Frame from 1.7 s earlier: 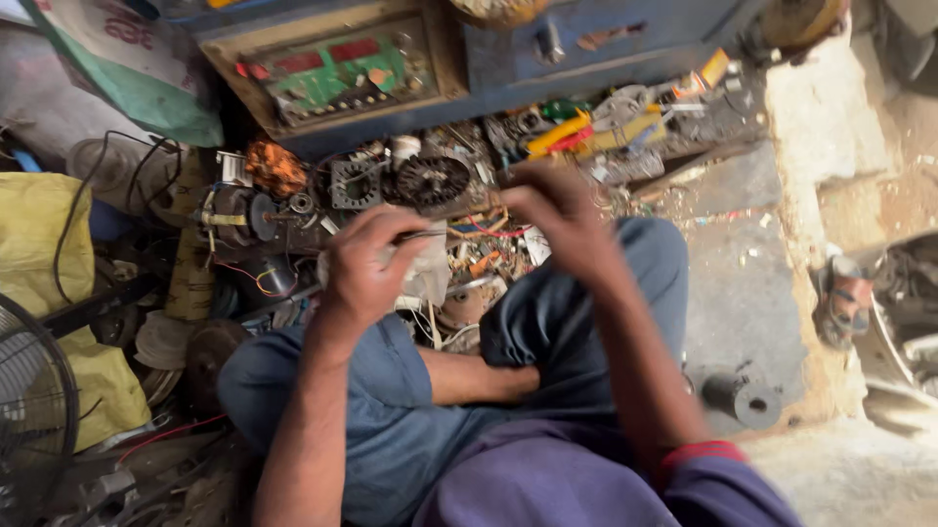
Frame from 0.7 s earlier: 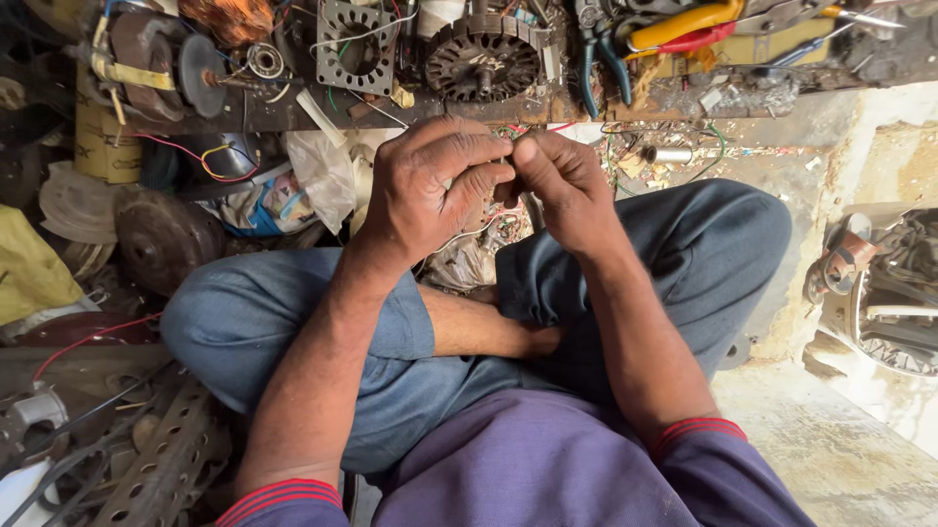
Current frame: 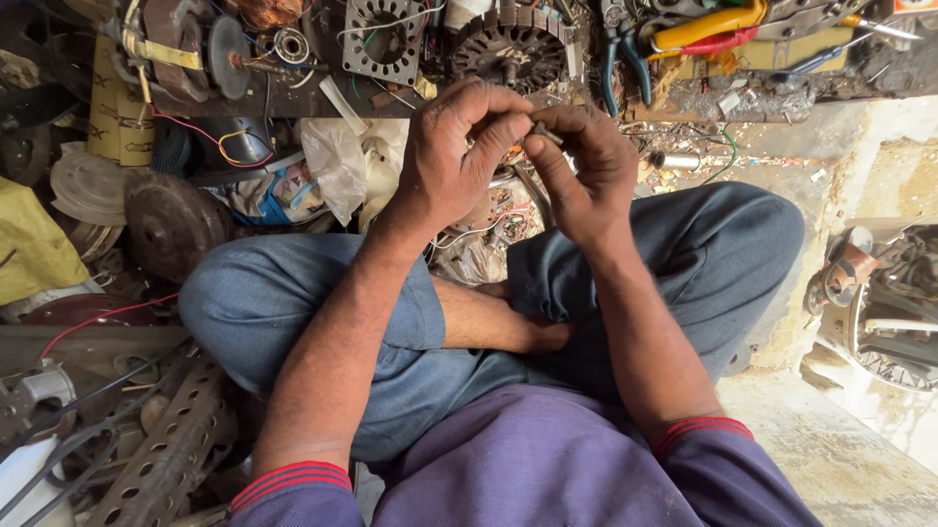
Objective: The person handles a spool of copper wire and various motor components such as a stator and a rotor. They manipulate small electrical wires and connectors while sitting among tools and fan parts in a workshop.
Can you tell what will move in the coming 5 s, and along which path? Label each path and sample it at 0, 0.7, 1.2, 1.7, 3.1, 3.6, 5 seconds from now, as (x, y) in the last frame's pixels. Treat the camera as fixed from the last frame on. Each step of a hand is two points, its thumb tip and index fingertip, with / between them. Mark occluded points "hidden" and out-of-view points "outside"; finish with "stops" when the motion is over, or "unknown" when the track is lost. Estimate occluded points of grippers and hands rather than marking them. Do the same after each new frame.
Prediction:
small metal bolt: (535, 127) (547, 127) (558, 123) (559, 112) (528, 132) (528, 129) (534, 126)
left hand: (525, 122)/(519, 110) (526, 126)/(521, 117) (513, 93)/(503, 98) (525, 163)/(503, 114) (510, 126)/(506, 117) (505, 120)/(506, 112) (515, 117)/(505, 133)
right hand: (530, 145)/(539, 121) (534, 142)/(541, 112) (541, 137)/(551, 109) (547, 126)/(555, 99) (537, 147)/(539, 113) (534, 148)/(550, 111) (533, 141)/(541, 115)

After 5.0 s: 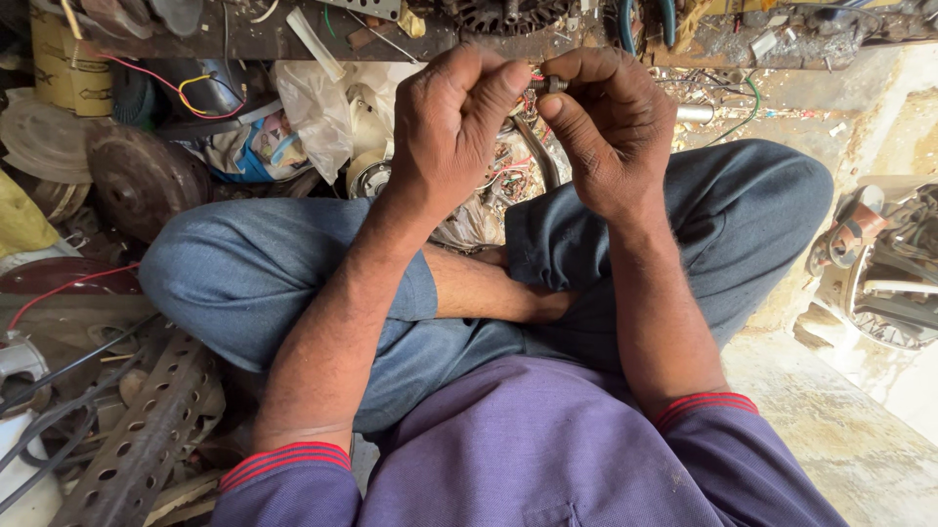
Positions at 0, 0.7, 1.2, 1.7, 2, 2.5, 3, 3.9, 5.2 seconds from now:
small metal bolt: (547, 83) (544, 82) (534, 82) (543, 72) (546, 74) (544, 78) (535, 81) (536, 74) (522, 75)
left hand: (526, 72)/(512, 91) (523, 73)/(503, 78) (516, 64)/(497, 74) (517, 64)/(506, 45) (515, 71)/(509, 54) (525, 67)/(517, 52) (511, 43)/(499, 75) (512, 54)/(503, 74) (505, 49)/(489, 57)
right hand: (545, 102)/(555, 71) (561, 91)/(560, 68) (538, 97)/(547, 67) (545, 86)/(546, 66) (548, 88)/(554, 60) (542, 93)/(549, 65) (534, 102)/(545, 71) (538, 93)/(551, 60) (642, 81)/(547, 85)

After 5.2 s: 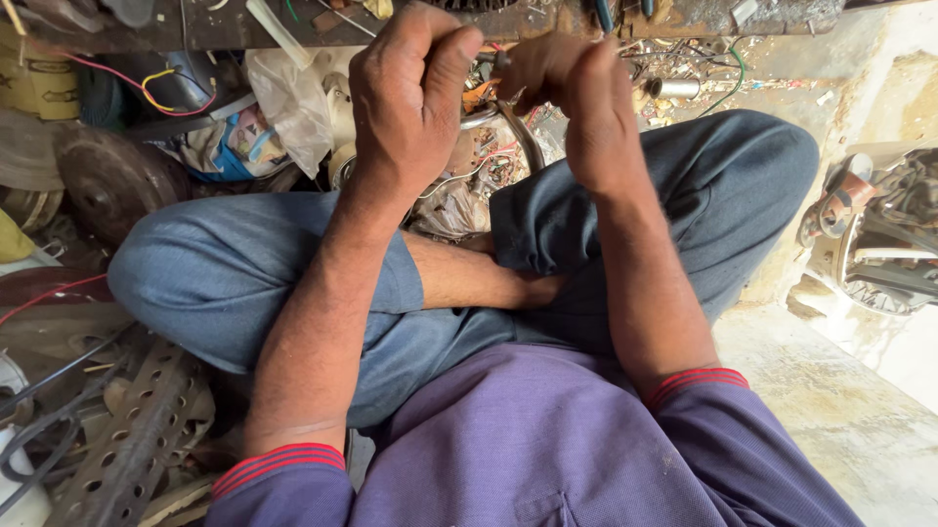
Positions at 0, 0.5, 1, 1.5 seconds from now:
small metal bolt: (492, 57) (501, 60) (508, 59) (517, 69)
left hand: (473, 30)/(457, 39) (476, 29)/(458, 41) (483, 40)/(465, 46) (438, 53)/outside
right hand: (615, 58)/(520, 66) (564, 78)/(509, 66) (532, 64)/(520, 99) (539, 66)/(530, 103)

